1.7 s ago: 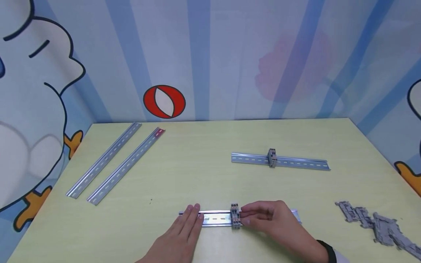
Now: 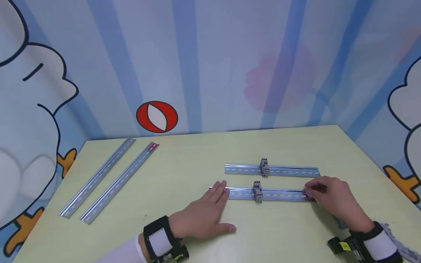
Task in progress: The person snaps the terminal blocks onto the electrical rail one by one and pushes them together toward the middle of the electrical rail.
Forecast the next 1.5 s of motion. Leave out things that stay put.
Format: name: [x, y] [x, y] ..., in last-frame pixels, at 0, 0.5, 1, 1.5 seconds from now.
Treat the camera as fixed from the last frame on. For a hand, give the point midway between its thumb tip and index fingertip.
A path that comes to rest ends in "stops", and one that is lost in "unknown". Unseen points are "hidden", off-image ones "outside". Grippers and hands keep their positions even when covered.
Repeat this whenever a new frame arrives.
metal rail with mounted grey terminal blocks: [261, 194] [271, 185] stops
left hand: [231, 202] [241, 188] [190, 184] [122, 197]
right hand: [298, 187] [301, 187] [270, 173] [201, 160]

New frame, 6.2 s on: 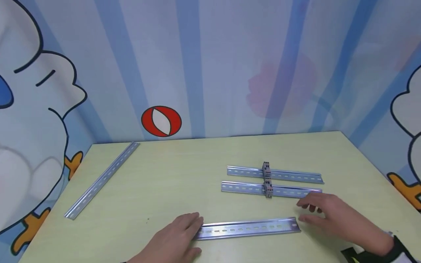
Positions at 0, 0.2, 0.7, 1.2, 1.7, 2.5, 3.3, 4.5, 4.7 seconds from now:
small grey terminal block: hidden [343, 225] [341, 222] [330, 216] [334, 197] [301, 210] [293, 221] stops
left hand: [203, 228] [206, 235] [205, 243] [209, 243] stops
right hand: [290, 208] [314, 199] [326, 215] [317, 206] [317, 191] [295, 209] [289, 218] [280, 211] [280, 210]

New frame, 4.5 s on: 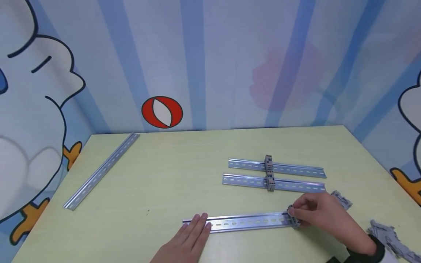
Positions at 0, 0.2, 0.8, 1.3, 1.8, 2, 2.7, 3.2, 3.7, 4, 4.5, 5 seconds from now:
small grey terminal block: [293, 216] [293, 216] [267, 219] [251, 220] [237, 221] [234, 221] stops
small grey terminal block: [341, 199] [341, 199] [341, 199] [341, 199] [341, 199] [341, 199] [341, 199] [341, 199] [339, 198] [339, 197] [338, 204] [321, 202]
right hand: [282, 205] [282, 205] [261, 209] [246, 211] [232, 211] [229, 211] [234, 207] [273, 191] [324, 187] [328, 191] [325, 198] [306, 196]

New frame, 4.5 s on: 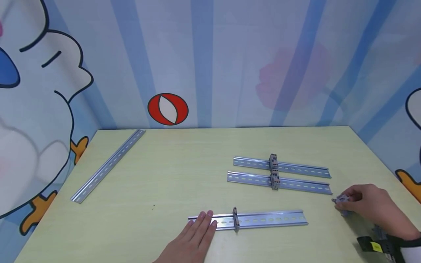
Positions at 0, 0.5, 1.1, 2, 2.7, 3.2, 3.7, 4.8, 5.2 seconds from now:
small grey terminal block: [342, 204] [326, 202] [304, 212] [301, 214] [301, 214] [298, 213] [274, 216] [240, 218] [238, 218]
right hand: [329, 198] [310, 196] [295, 207] [293, 208] [289, 207] [287, 205] [266, 208] [240, 217] [238, 219]

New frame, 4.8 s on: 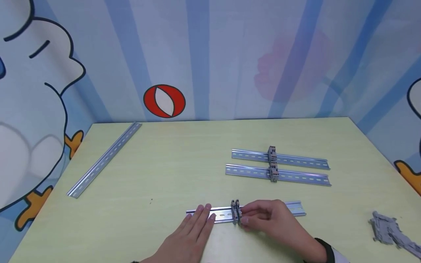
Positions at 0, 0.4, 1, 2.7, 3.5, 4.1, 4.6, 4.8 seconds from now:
large grey terminal block: [383, 227] [383, 227] [383, 227] hidden [362, 198] [326, 192] [309, 197] [308, 195]
right hand: [238, 210] [237, 212] [276, 188] unknown

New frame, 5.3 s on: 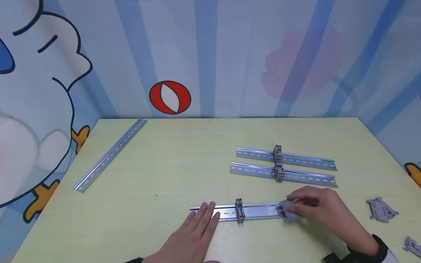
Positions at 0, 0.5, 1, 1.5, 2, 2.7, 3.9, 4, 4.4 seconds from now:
large grey terminal block: [289, 210] [273, 210] [258, 209] [254, 209] [251, 208] [249, 209] [243, 210] stops
right hand: [282, 196] [268, 200] [255, 204] [252, 204] [250, 203] [247, 202] [260, 193] [271, 192] [293, 198]

